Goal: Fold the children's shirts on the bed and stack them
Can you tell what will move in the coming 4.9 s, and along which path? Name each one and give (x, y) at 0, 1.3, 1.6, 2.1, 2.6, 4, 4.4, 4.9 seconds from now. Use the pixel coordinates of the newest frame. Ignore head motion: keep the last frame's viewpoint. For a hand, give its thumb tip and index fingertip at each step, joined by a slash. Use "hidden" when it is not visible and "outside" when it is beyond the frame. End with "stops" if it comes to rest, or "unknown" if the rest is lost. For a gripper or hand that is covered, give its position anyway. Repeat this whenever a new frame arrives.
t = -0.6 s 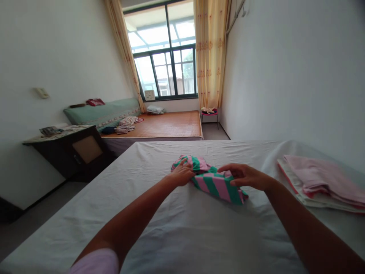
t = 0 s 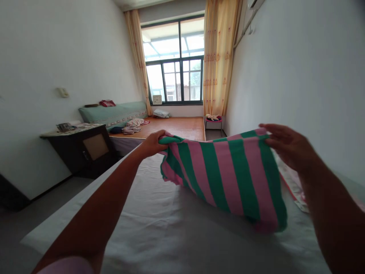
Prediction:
pink and green striped shirt: (225, 177) (204, 198) (203, 203) (202, 193) (201, 195) (200, 192) (199, 189) (204, 175)
left hand: (168, 149)/(172, 141) (175, 167)/(176, 166) (187, 169)/(190, 166) (176, 149)/(178, 147) (171, 152)/(171, 148) (163, 216)/(166, 218) (173, 187)/(174, 188) (173, 177)/(175, 173)
right hand: (264, 144)/(264, 132) (230, 170)/(229, 166) (222, 162)/(221, 160) (231, 150)/(230, 150) (228, 158)/(226, 153) (260, 223)/(248, 219) (245, 197)/(242, 198) (241, 182)/(239, 175)

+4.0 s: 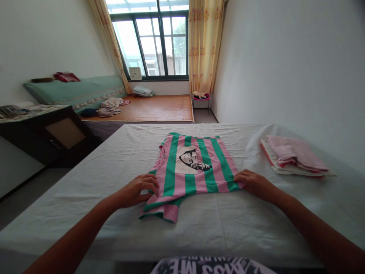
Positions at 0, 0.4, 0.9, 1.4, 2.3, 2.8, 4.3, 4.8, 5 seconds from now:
pink and green striped shirt: (191, 169) (190, 167) (194, 153) (195, 156) (194, 155) (195, 165) stops
left hand: (154, 196)/(158, 197) (163, 168)/(164, 169) (162, 158)/(164, 154) (155, 170)/(158, 170) (161, 167)/(170, 168) (167, 143)/(166, 144) (169, 152)/(171, 153) (165, 169)/(169, 169) (167, 160)/(169, 161)
right hand: (244, 188)/(234, 186) (233, 169)/(230, 170) (229, 156)/(227, 150) (231, 164)/(229, 166) (232, 170)/(222, 171) (220, 148)/(218, 144) (224, 152)/(223, 152) (230, 159)/(225, 159) (220, 155)/(213, 155)

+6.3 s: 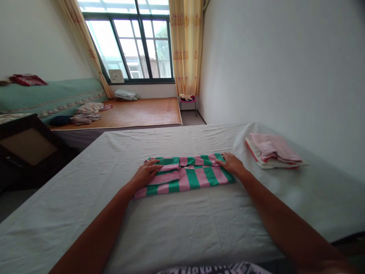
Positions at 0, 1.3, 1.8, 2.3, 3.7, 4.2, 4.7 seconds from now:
pink and green striped shirt: (185, 174) (157, 180) (161, 177) (165, 178) (266, 119) (266, 141) (266, 143)
left hand: (159, 169)/(163, 167) (138, 159)/(142, 158) (159, 174)/(160, 163) (158, 173)/(159, 163) (151, 168)/(152, 162) stops
right hand: (216, 159)/(220, 155) (149, 158)/(151, 155) (164, 194)/(159, 179) (175, 167)/(180, 154) (273, 127)/(277, 125) (279, 136)/(284, 127) (284, 147)/(283, 143)

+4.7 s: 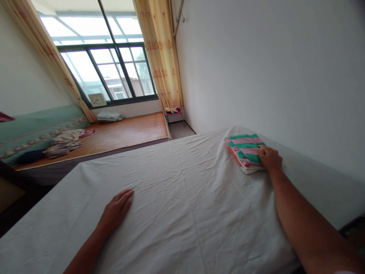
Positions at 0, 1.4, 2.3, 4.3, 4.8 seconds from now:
pink and green striped shirt: (246, 147) (250, 154) (171, 223) hidden hidden
light pink shirt: (247, 161) (250, 168) (186, 207) (71, 260) (62, 257)
white shirt: (251, 169) (247, 169) (202, 183) hidden (118, 194)
left hand: (131, 201)/(134, 192) (130, 199)/(134, 191) (122, 200)/(128, 192) (79, 242)/(85, 237) unknown
right hand: (262, 149)/(260, 145) (257, 151)/(259, 154) (205, 157)/(202, 150) unknown

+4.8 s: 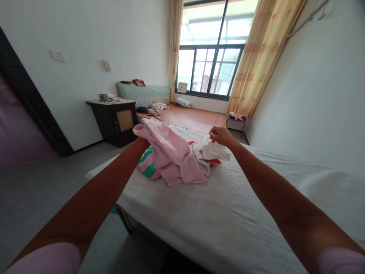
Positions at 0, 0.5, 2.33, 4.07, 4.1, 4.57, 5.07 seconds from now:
light pink shirt: (173, 164) (165, 160) (170, 166) (166, 159) stops
white shirt: (211, 151) (201, 158) hidden (154, 141) stops
orange cartoon-print shirt: hidden hidden (197, 157) (199, 159) (201, 156) (224, 160) (201, 126)
right hand: (210, 133)/(210, 133) (208, 159)/(207, 158) unknown

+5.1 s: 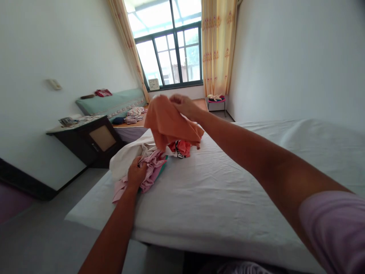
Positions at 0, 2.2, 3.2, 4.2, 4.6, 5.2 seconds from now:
orange cartoon-print shirt: (170, 123) (239, 132) (234, 146) (261, 93) (239, 156) (236, 158)
left hand: (145, 162)/(145, 157) (210, 148)/(208, 145) (219, 157)/(221, 151) (201, 105)/(200, 95) (201, 157)/(200, 150) (189, 171)/(199, 169)
right hand: (168, 115)/(167, 111) (290, 127)/(290, 121) (256, 143)/(250, 140) (334, 62)/(322, 66) (309, 160)/(298, 160) (295, 179)/(283, 176)

